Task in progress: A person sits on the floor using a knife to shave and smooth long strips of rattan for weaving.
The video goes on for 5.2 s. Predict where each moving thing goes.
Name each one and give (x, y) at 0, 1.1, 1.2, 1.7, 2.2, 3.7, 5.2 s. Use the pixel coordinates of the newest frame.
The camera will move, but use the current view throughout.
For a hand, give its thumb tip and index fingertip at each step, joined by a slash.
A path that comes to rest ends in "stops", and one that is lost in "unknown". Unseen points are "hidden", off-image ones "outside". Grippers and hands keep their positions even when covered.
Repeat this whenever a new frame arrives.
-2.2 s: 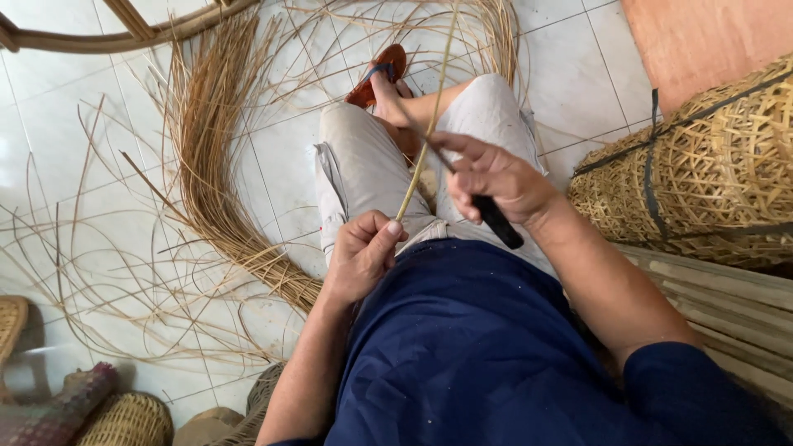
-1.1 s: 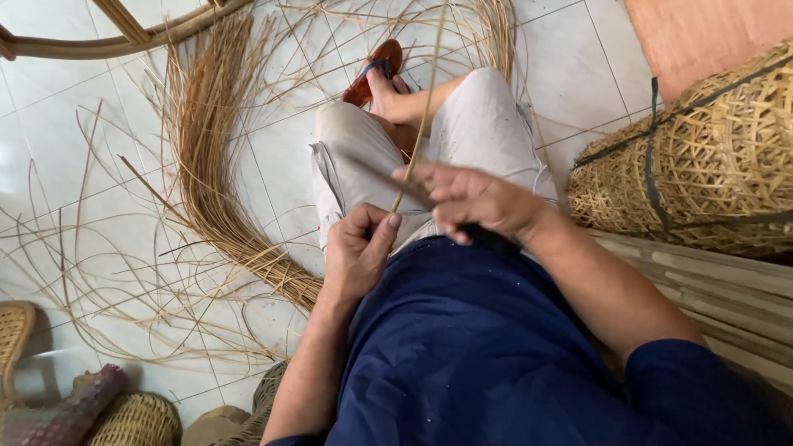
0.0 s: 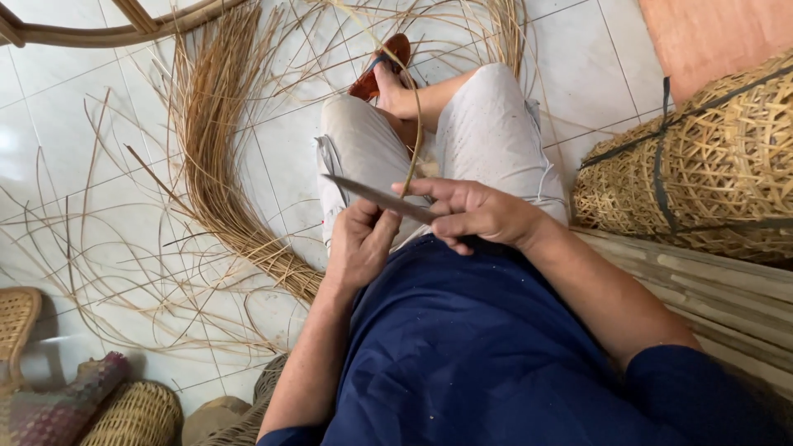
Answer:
black-handled knife: (419, 214) (444, 175) (431, 190) (439, 168) (432, 195) (433, 185) (423, 184)
long thin rattan strip: (419, 114) (444, 124) (436, 114) (453, 112) (436, 116) (421, 108) (461, 104)
left hand: (397, 203)/(400, 219) (398, 209)/(400, 207) (401, 208)/(405, 208) (404, 220)/(418, 227) (400, 219)/(412, 225) (397, 209)/(410, 212) (401, 211)/(416, 198)
right hand: (430, 229)/(396, 191) (446, 192)/(422, 142) (437, 202)/(410, 154) (450, 193)/(422, 144) (443, 215)/(414, 171) (441, 197)/(414, 145) (433, 203)/(411, 162)

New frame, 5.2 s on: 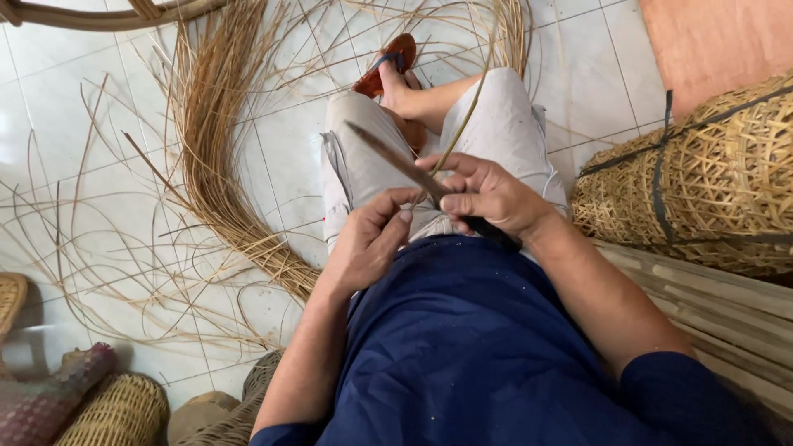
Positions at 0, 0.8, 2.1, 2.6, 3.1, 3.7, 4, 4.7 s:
black-handled knife: (430, 185) (411, 203) (414, 199) (412, 209) (424, 189) (410, 204) (411, 204) (449, 168)
long thin rattan strip: (472, 105) (450, 115) (438, 118) (458, 115) (445, 115) (449, 116) (441, 115) (416, 112)
left hand: (407, 210)/(423, 198) (423, 203)/(422, 219) (419, 205)/(419, 214) (427, 212)/(427, 216) (418, 209)/(413, 207) (422, 214)/(417, 220) (419, 207)/(421, 216) (405, 206)/(419, 189)
right hand: (439, 204)/(418, 162) (425, 222)/(406, 172) (422, 218)/(407, 169) (421, 228)/(397, 177) (430, 208)/(412, 164) (426, 224)/(404, 172) (420, 225)/(398, 181) (452, 194)/(439, 155)

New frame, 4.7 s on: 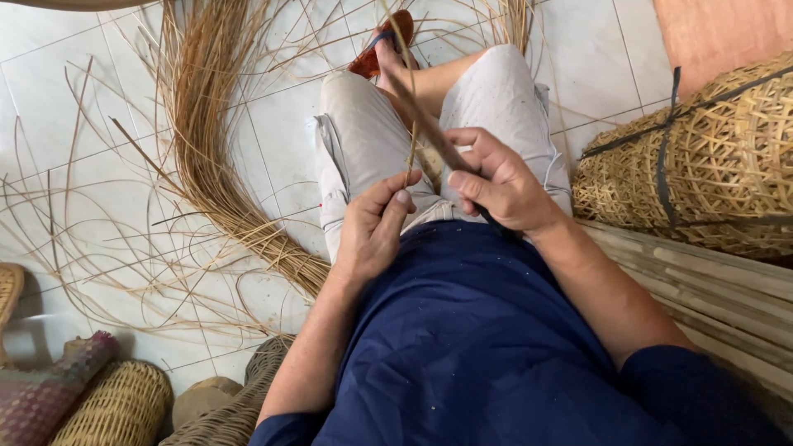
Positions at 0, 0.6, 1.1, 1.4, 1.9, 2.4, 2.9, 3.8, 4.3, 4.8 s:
black-handled knife: (449, 152) (442, 160) (453, 152) (445, 160) (495, 175) (489, 143) (434, 170) (421, 181) (494, 100) (476, 165)
long thin rattan strip: (414, 94) (430, 95) (471, 97) (486, 95) (452, 102) (449, 109) (451, 106) (445, 115) (483, 106) (475, 106)
left hand: (403, 192)/(417, 175) (423, 204)/(429, 184) (423, 203)/(428, 184) (423, 203)/(427, 184) (421, 197)/(428, 182) (425, 207)/(437, 205) (429, 208)/(424, 179) (403, 197)/(388, 201) (414, 232)/(417, 226) (416, 222)/(422, 226)
right hand: (452, 180)/(439, 139) (425, 178)/(436, 178) (431, 180)/(446, 174) (432, 179)/(447, 183) (481, 142)/(458, 124) (485, 147)/(458, 111) (446, 186)/(424, 161) (429, 200)/(420, 190) (494, 110)/(476, 86) (472, 173)/(447, 122)

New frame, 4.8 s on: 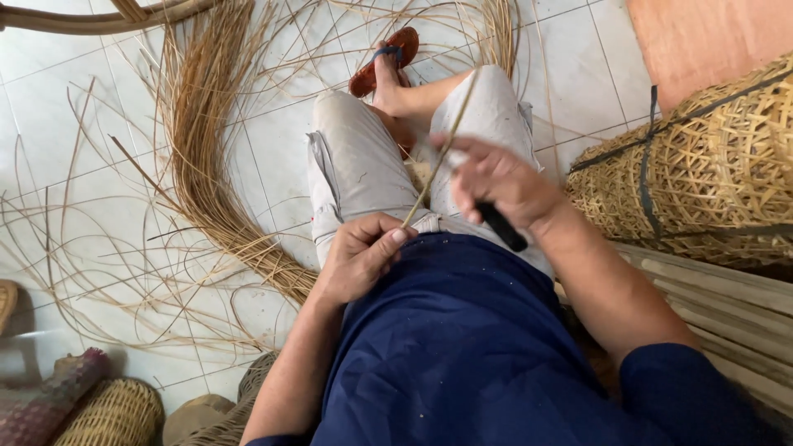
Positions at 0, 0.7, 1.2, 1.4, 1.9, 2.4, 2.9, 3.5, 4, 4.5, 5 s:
black-handled knife: (458, 177) (444, 192) (431, 202) (413, 217) (437, 169) (406, 223) (437, 172) (452, 138) (450, 204) (428, 241) (463, 207)
long thin rattan strip: (456, 121) (461, 111) (467, 115) (457, 114) (485, 120) (455, 115) (433, 124) (451, 112) (437, 125) (476, 137) (473, 119)
left hand: (402, 232)/(409, 236) (402, 224)/(406, 227) (403, 218)/(401, 215) (412, 221)/(409, 221) (404, 217)/(402, 214) (408, 214)/(412, 226) (401, 221)/(405, 229) (402, 218)/(401, 216) (391, 240)/(395, 241) (409, 248)/(412, 260) (408, 235)/(414, 243)
right hand: (454, 184)/(430, 137) (443, 198)/(417, 156) (437, 211)/(408, 175) (426, 234)/(394, 199) (445, 189)/(422, 145) (419, 244)/(390, 205) (440, 191)/(415, 143) (460, 158)/(442, 119) (466, 232)/(424, 171) (445, 264)/(410, 217) (455, 210)/(425, 170)

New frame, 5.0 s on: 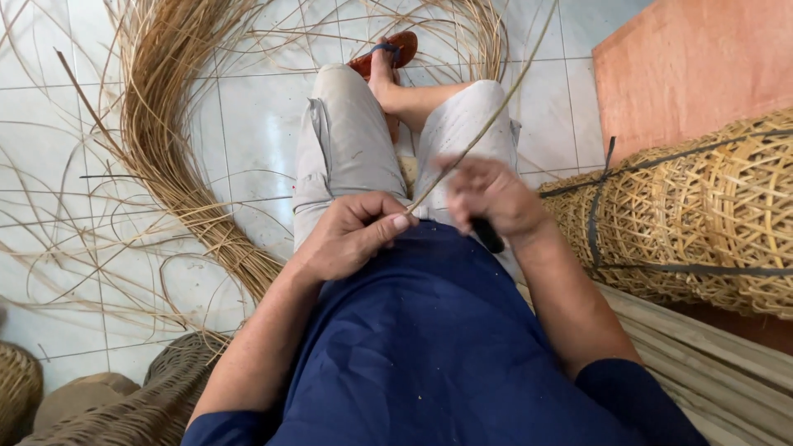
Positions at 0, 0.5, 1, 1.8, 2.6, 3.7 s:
black-handled knife: (463, 202) (448, 209) (474, 164) (489, 171) (416, 207) (420, 199)
long thin rattan strip: (493, 120) (473, 112) (488, 112) (483, 118) (476, 117) (474, 114)
left hand: (410, 218)/(412, 227) (411, 205)/(409, 200) (410, 203)/(410, 205) (399, 210)/(403, 219) (410, 205)/(410, 202) (398, 206)/(406, 213)
right hand: (455, 203)/(435, 160) (442, 212)/(422, 171) (469, 168)/(455, 124) (483, 160)/(463, 116) (428, 223)/(406, 185) (425, 216)/(398, 177)

